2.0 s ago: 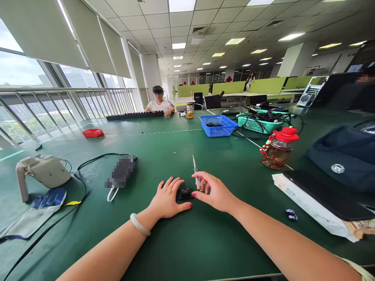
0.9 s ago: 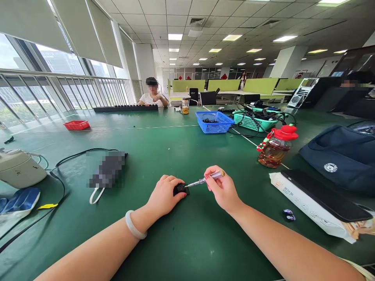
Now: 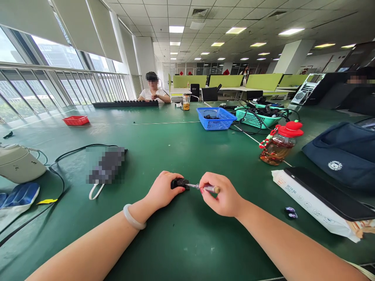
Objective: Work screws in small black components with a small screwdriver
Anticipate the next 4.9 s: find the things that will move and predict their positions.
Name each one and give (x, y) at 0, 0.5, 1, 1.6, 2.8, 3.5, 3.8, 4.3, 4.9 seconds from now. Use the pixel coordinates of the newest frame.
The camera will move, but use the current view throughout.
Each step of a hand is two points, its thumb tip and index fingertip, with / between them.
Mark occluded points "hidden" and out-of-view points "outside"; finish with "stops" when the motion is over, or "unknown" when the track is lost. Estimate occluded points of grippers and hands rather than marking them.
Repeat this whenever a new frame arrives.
small clear-handled screwdriver: (203, 188) (200, 184) (202, 184) (202, 186) (202, 188) (188, 213) (202, 189) (206, 176) (206, 175)
right hand: (204, 190)/(203, 192) (198, 187)/(197, 188) (203, 184)/(203, 189) (203, 186)/(202, 190) (202, 183)/(201, 192) (183, 219)/(192, 222) (195, 185)/(195, 195) (205, 168)/(203, 179) (204, 167)/(209, 175)

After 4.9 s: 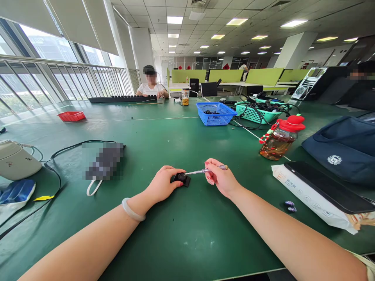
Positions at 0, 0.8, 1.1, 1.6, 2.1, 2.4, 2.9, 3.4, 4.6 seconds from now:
right hand: (204, 162)/(209, 170) (204, 160)/(209, 170) (205, 159)/(201, 165) (208, 156)/(208, 160) (209, 156)/(212, 159) (209, 156)/(212, 159) (208, 157)/(213, 153) (210, 157)/(211, 152) (206, 159)/(209, 162)

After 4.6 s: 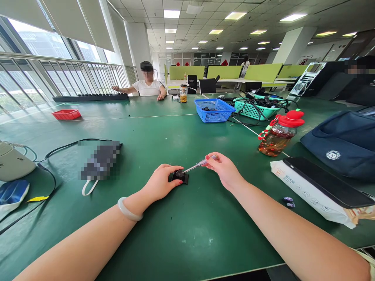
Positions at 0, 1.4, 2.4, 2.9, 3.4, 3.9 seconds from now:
small clear-handled screwdriver: (200, 163) (200, 171) (201, 166) (200, 169) (216, 166) (214, 165)
small black plastic component: (179, 176) (182, 180) (183, 179) (184, 179) (186, 174) (186, 179)
right hand: (204, 156)/(207, 159) (202, 169)/(198, 160) (201, 164)/(199, 159) (201, 168)/(197, 162) (219, 163)/(217, 158) (212, 161)/(210, 159)

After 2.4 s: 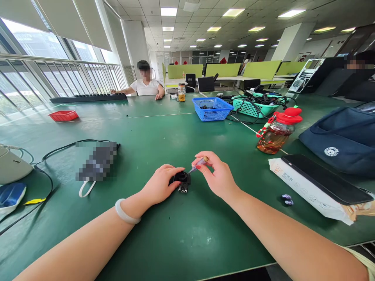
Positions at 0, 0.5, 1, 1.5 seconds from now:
small clear-handled screwdriver: (197, 165) (196, 169) (212, 165) (210, 165)
right hand: (198, 163)/(196, 158) (197, 168)/(193, 162) (215, 162)/(213, 157) (208, 160)/(206, 158)

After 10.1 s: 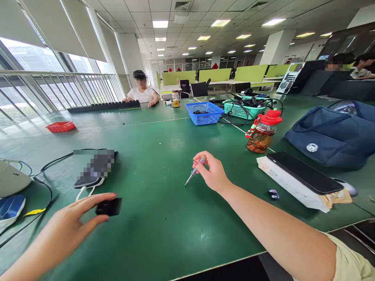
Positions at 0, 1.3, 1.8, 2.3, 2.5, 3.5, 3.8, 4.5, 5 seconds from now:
small clear-handled screwdriver: (195, 170) (197, 170) (198, 170) (198, 171) (197, 172) (192, 206) (199, 192) (190, 207) (196, 197)
right hand: (194, 162)/(195, 163) (197, 169)/(196, 170) (198, 167)/(198, 172) (196, 167)/(196, 172) (196, 169)/(195, 173) (180, 207)/(190, 211) (186, 189)/(192, 194) (177, 207)/(190, 207) (183, 197)/(196, 198)

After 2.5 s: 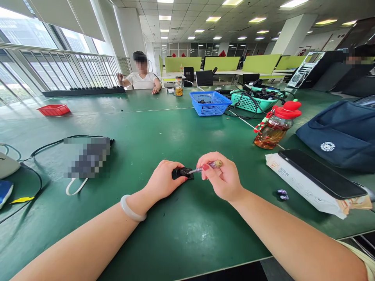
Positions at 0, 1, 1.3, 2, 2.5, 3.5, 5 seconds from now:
small clear-handled screwdriver: (205, 168) (196, 206) (205, 191) (192, 206) (201, 197) (225, 193) (220, 191)
small black plastic component: (182, 173) (183, 173) (182, 172) (181, 173) (181, 173) (181, 186) (181, 197)
left hand: (185, 177)/(185, 171) (183, 177)/(185, 171) (185, 177)/(185, 172) (182, 177)/(184, 171) (184, 177)/(184, 171) (183, 193)/(179, 179) (184, 207)/(182, 190)
right hand: (204, 164)/(202, 169) (182, 206)/(192, 212) (190, 187)/(197, 193) (178, 206)/(193, 206) (187, 197)/(200, 197) (229, 170)/(225, 193) (217, 189)/(224, 186)

